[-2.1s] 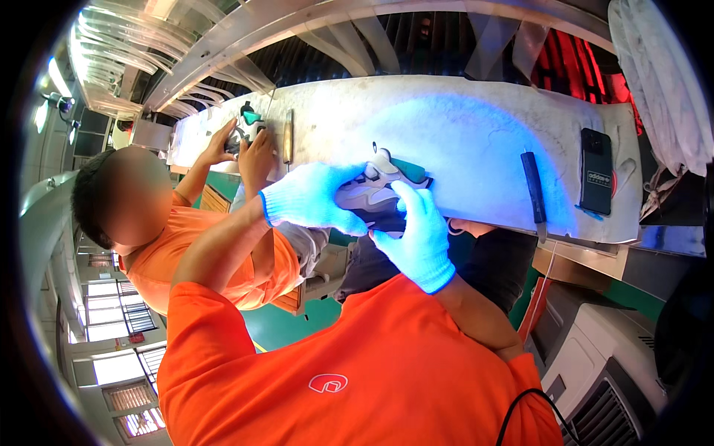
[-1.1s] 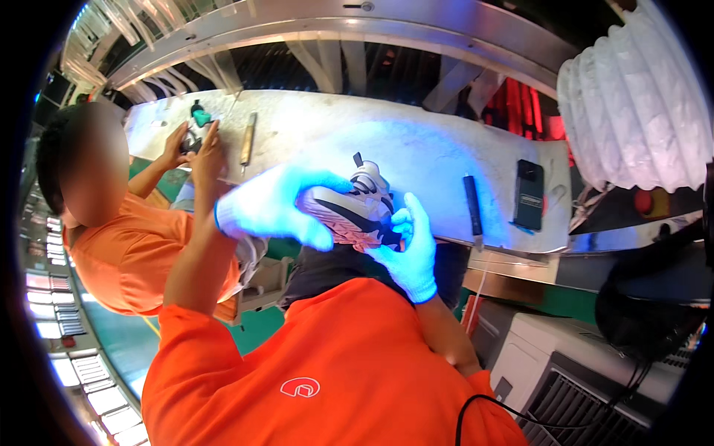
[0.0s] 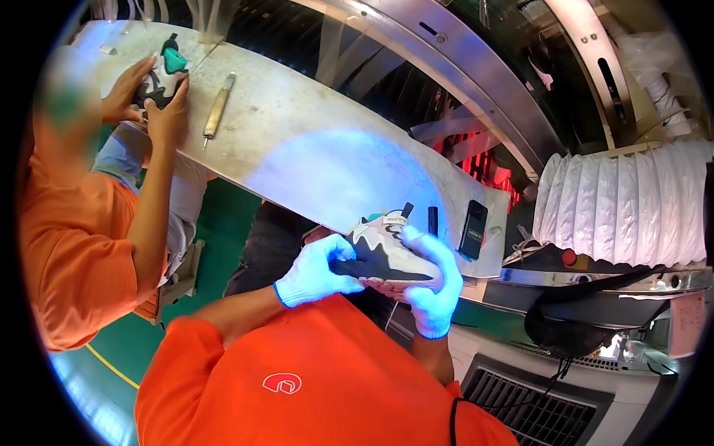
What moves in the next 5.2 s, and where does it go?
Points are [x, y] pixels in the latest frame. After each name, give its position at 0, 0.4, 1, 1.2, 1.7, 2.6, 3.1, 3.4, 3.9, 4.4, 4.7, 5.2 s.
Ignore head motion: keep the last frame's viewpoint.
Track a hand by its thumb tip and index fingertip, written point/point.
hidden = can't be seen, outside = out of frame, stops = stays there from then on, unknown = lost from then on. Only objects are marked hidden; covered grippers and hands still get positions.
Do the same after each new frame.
white and black sneaker on a green last: [383, 256] [356, 251] [381, 255] [384, 260] [382, 266] [382, 256] [401, 259] [375, 229] [373, 228] [374, 229] [375, 231] [384, 227]
left hand: [359, 286]/[348, 260] [356, 303]/[333, 277] [374, 305]/[373, 294] [382, 315]/[380, 299] [384, 321]/[380, 289] [371, 301]/[364, 278] [391, 297]/[395, 254] [385, 266]/[393, 235] [330, 248]/[340, 217] [340, 247]/[350, 222] [341, 248]/[354, 223] [359, 247]/[370, 189]
right hand: [407, 292]/[418, 237] [330, 296]/[360, 251] [370, 327]/[387, 273] [371, 328]/[393, 280] [373, 334]/[398, 288] [383, 300]/[409, 269] [433, 299]/[432, 278] [378, 275]/[395, 240] [377, 267]/[397, 235] [379, 269]/[395, 236] [378, 270]/[395, 238] [400, 255]/[401, 217]

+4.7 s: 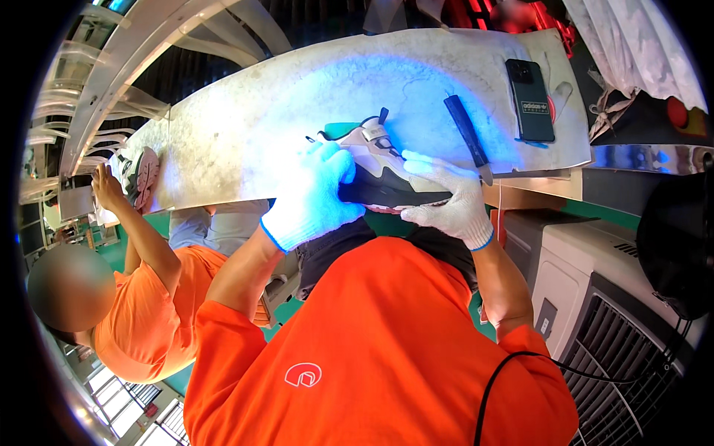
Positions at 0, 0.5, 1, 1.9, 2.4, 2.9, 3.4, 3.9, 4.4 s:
white and black sneaker on a green last: [377, 171] [386, 159] [373, 176] [382, 190] [381, 182] [369, 166] [370, 149] [358, 118] [367, 110]
left hand: [354, 206]/[342, 178] [370, 196]/[346, 127] [377, 207]/[348, 151] [381, 221]/[355, 170] [378, 218]/[348, 158] [382, 209]/[357, 147] [328, 175]/[331, 119] [335, 167]/[325, 104] [342, 150]/[326, 94]
right hand: [404, 214]/[409, 164] [421, 185]/[403, 134] [375, 217]/[403, 149] [404, 222]/[426, 168] [433, 189]/[437, 155] [387, 179]/[392, 143] [407, 71]/[399, 86] [406, 108]/[386, 47] [423, 112]/[383, 42]

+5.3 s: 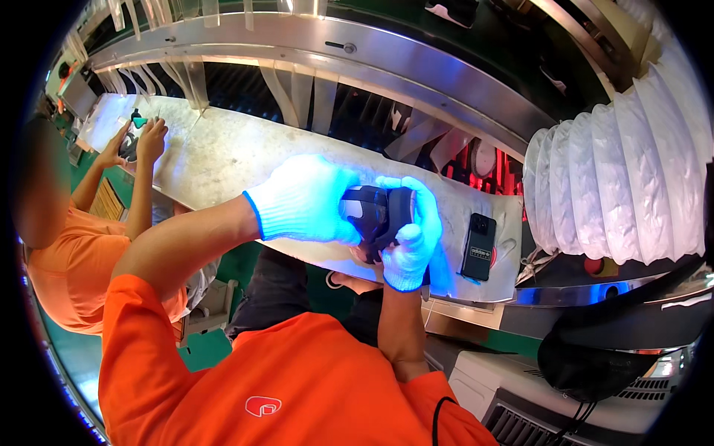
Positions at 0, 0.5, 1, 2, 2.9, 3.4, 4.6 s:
white and black sneaker on a green last: [376, 216] [383, 223] [397, 233] [383, 276] [382, 284] [360, 244] [302, 233]
left hand: [353, 240]/[347, 196] [360, 244]/[354, 205] [376, 244]/[368, 211] [369, 300]/[374, 256] [361, 306]/[388, 269] [356, 286]/[345, 216] [287, 278]/[284, 199]
right hand: [414, 234]/[404, 178] [402, 233]/[405, 187] [427, 241]/[424, 196] [431, 303]/[442, 233] [404, 305]/[412, 272] [331, 286]/[388, 239] [399, 199]/[389, 197]

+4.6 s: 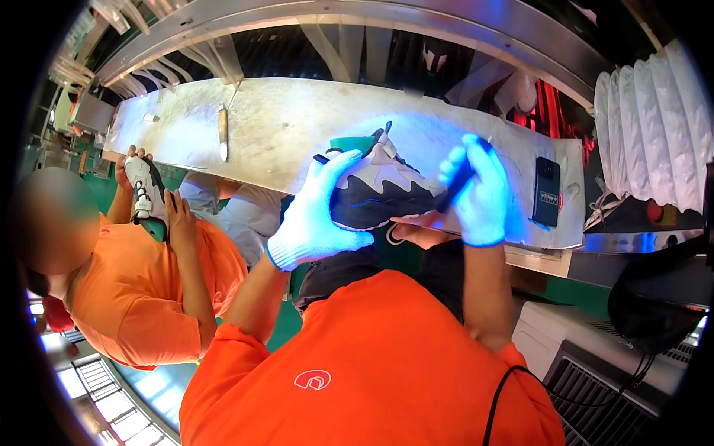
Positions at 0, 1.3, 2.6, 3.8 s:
white and black sneaker on a green last: [377, 187] [386, 199] [367, 196] [365, 188]
black-handled knife: [460, 181] [427, 174] [412, 182] [418, 170]
left hand: [364, 237]/[354, 153] [391, 241]/[397, 173] [367, 250]/[352, 187] [363, 229]/[352, 177]
right hand: [474, 144]/[464, 143] [469, 117]/[438, 127] [451, 134]/[427, 139] [457, 128]/[432, 139]

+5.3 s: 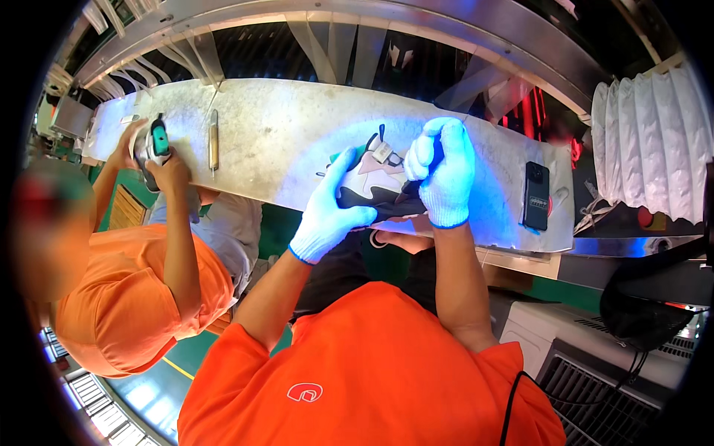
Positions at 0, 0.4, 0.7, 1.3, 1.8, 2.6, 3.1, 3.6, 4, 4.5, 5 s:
white and black sneaker on a green last: [376, 184] [379, 181] [386, 183] [388, 175] [379, 167] [405, 199] [415, 196] [411, 202] [410, 199] [408, 196] [407, 192]
black-handled knife: [424, 167] [437, 175] [423, 199] [461, 210] [484, 217] [464, 208] [476, 196] [471, 200] [457, 199] [472, 205] [448, 189]
left hand: [374, 212]/[352, 152] [381, 212]/[358, 152] [386, 217]/[366, 155] [395, 202]/[356, 140] [434, 202]/[445, 158] [367, 233]/[376, 167] [397, 235]/[421, 155] [399, 237]/[422, 159] [407, 233]/[427, 161] unknown
right hand: [452, 123]/[431, 130] [470, 137]/[457, 140] [412, 221]/[427, 169] [408, 206]/[421, 162] [499, 187]/[487, 177] [435, 182]/[434, 166] [458, 166]/[457, 158] [511, 159]/[485, 160] [510, 142]/[485, 150] [516, 164]/[489, 167] [482, 144]/[463, 150]

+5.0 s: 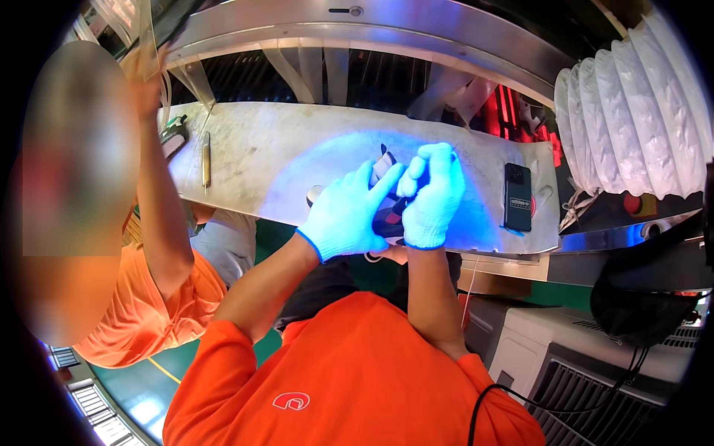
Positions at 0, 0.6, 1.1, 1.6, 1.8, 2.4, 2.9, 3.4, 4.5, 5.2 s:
white and black sneaker on a green last: [379, 201] [386, 203] [386, 205] [381, 214] [381, 213] [377, 219] [378, 219] [378, 208] [375, 207] [371, 204]
black-handled knife: [411, 192] [434, 200] [472, 186] [473, 193] stops
left hand: [386, 241]/[396, 164] [393, 240]/[403, 170] [392, 242]/[401, 178] [386, 249]/[397, 195] [386, 247]/[397, 196] [373, 252]/[383, 207] [374, 250]/[383, 205] [381, 245]/[396, 190] [366, 243]/[357, 187] [290, 214]/[294, 203]
right hand: [444, 147]/[426, 154] [478, 159]/[453, 163] [460, 154]/[460, 163] [391, 250]/[411, 211] [392, 249]/[412, 211] [407, 255]/[400, 223] [421, 245]/[405, 226] [390, 244]/[399, 209] [385, 236]/[408, 200] [401, 222]/[413, 194]

